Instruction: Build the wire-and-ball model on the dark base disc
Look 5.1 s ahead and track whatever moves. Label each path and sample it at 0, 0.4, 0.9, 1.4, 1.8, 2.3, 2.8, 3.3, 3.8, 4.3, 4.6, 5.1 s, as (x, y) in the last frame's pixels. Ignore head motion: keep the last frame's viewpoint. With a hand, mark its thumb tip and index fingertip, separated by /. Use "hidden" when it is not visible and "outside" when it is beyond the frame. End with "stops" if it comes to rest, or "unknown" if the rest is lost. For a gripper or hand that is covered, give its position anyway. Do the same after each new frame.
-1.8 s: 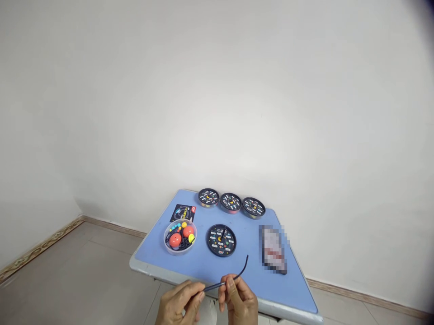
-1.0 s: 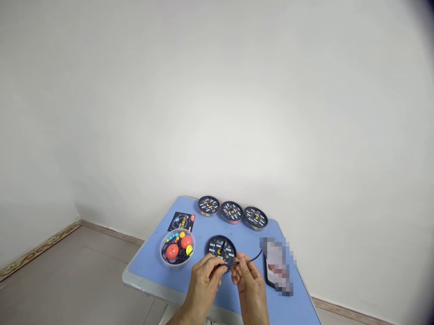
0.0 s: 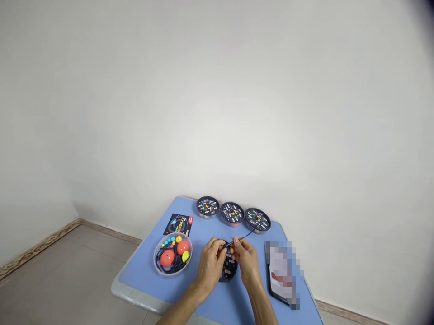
straight black sleeve rod: hidden hidden hidden hidden hidden hidden hidden hidden hidden (163, 245) (159, 238) (166, 261)
long curved black wire: hidden hidden hidden hidden hidden hidden hidden hidden hidden (179, 254) (184, 258) (197, 234)
left hand: (223, 247)/(229, 247) (220, 252)/(225, 253) (216, 258)/(219, 259) (215, 260)/(219, 253) (190, 271)/(195, 271) (148, 262)/(153, 262) (151, 249)/(159, 250) (172, 250)/(184, 250) (164, 245)/(171, 245) (163, 241)/(168, 242) (160, 238)/(166, 235) (162, 249)/(168, 249)
right hand: (233, 236)/(233, 246) (226, 240)/(230, 254) (230, 251)/(224, 252) (228, 253)/(221, 256) (227, 260)/(223, 258) (176, 264)/(176, 263) (189, 249)/(186, 255) (183, 250)/(177, 257) (173, 264)/(176, 256) (185, 250)/(181, 259) (192, 252)/(188, 265) (188, 257)/(189, 265)

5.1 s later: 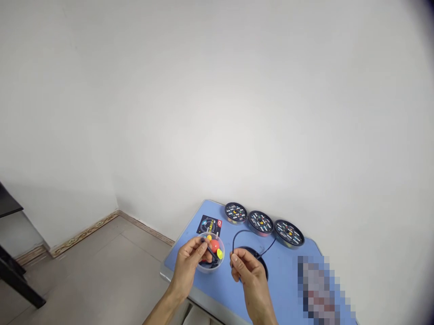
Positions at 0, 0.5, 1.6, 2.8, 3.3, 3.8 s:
straight black sleeve rod: (210, 252) (222, 276) (230, 294) (240, 304) stops
long curved black wire: (237, 233) (264, 266) (280, 286) (291, 321) stops
left hand: (208, 241)/(211, 242) (215, 267)/(217, 258) (223, 296)/(220, 288) (233, 302)/(228, 291) (234, 299)/(230, 290) (235, 300)/(230, 289)
right hand: (232, 252)/(231, 260) (245, 277)/(244, 283) (262, 288)/(260, 295) (271, 310)/(267, 318) (275, 309)/(269, 317) (271, 310)/(266, 317)

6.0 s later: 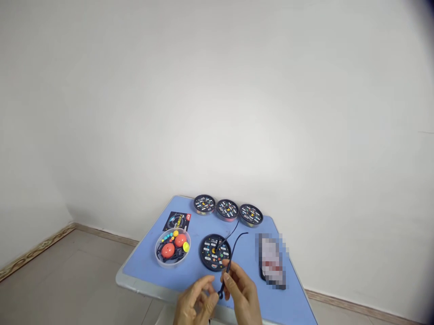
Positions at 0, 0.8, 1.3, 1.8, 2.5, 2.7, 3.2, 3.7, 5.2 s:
straight black sleeve rod: (224, 281) (214, 238) (214, 232) (213, 234) (209, 244) stops
long curved black wire: (235, 244) (200, 221) (200, 217) (199, 218) (196, 226) (196, 225) (194, 225) (197, 223) (198, 227)
right hand: (224, 271)/(220, 263) (220, 248)/(221, 247) (219, 240)/(218, 239) (220, 241)/(216, 240) (219, 248)/(214, 255) (219, 248)/(213, 256) (217, 249)/(212, 254) (219, 248)/(212, 253) (179, 252)/(172, 259)

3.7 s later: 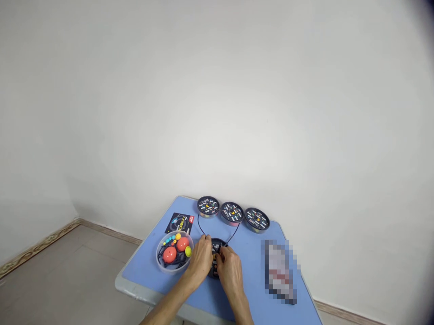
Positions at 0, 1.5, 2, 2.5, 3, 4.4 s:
straight black sleeve rod: hidden hidden hidden hidden (169, 242) (177, 294)
short curved black wire: hidden hidden (180, 248) (194, 257) (202, 262) (210, 268)
left hand: (204, 247)/(210, 237) (158, 260)/(169, 247) (157, 247)/(164, 250) (159, 249)/(169, 249) (168, 241)/(172, 242) (171, 305)/(177, 293)
right hand: (222, 255)/(216, 259) (180, 256)/(173, 263) (182, 245)/(182, 253) (192, 269)/(192, 273) (198, 269)/(201, 263) (206, 281)/(208, 278)

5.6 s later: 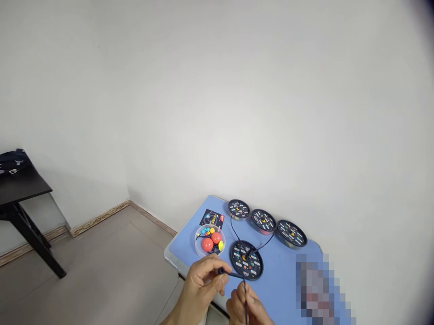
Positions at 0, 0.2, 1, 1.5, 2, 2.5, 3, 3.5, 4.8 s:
straight black sleeve rod: (231, 274) (227, 266) (232, 269) (236, 276) (233, 274) (224, 271) (239, 275) (242, 275) (237, 280)
short curved black wire: (262, 277) (265, 281) (277, 281) (274, 287) (259, 284) (268, 283) (291, 288) (289, 294) hidden
left hand: (231, 275)/(235, 275) (220, 269)/(225, 269) (231, 273)/(233, 267) (228, 275)/(232, 271) (226, 269)/(228, 266) (218, 262)/(220, 262) (232, 268)/(232, 263) (235, 269)/(235, 264) (230, 272)/(230, 269)

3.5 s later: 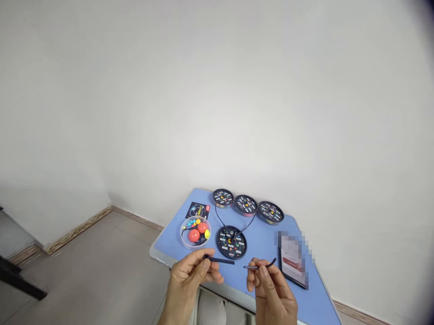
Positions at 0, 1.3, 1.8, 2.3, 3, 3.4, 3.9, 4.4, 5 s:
straight black sleeve rod: (220, 260) (215, 265) (216, 266) (217, 263) (219, 263) (220, 260) (228, 255) (234, 243) (239, 241)
short curved black wire: (262, 267) hidden hidden (251, 273) (246, 267) (243, 263) (250, 260) (253, 245) (256, 245)
left hand: (211, 256)/(214, 251) (207, 259)/(210, 256) (206, 259)/(210, 256) (207, 259)/(210, 255) (213, 261)/(213, 258) (215, 258)/(214, 257) (223, 251)/(222, 249) (229, 239)/(229, 238) (238, 239)/(237, 230)

